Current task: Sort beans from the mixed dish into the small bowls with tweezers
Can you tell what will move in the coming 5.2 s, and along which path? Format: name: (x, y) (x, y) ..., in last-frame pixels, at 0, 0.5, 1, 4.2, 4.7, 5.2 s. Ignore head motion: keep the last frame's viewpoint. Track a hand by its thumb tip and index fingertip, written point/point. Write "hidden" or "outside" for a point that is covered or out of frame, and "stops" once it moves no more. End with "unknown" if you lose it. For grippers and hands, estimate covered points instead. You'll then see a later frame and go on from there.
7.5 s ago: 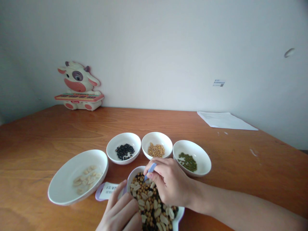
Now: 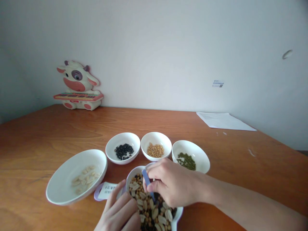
lavender plastic tweezers: (148, 184) (150, 173) (149, 174) (150, 170) (151, 176) (149, 180)
right hand: (148, 186)/(154, 195) (148, 177)/(147, 185) (148, 177)/(146, 185) (148, 173)/(147, 181) (149, 180)/(149, 188) (149, 186)/(150, 193)

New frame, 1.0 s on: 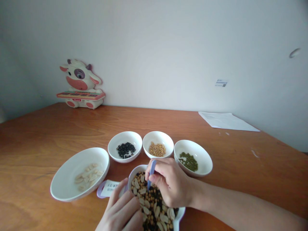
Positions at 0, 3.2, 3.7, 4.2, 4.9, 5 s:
lavender plastic tweezers: (152, 173) (153, 170) (153, 175) (152, 179) (149, 184) (148, 187)
right hand: (150, 177)/(149, 184) (151, 173)/(149, 180) (152, 179)/(152, 187) (151, 185)/(153, 192) (148, 190)/(152, 198) (147, 191)/(153, 200)

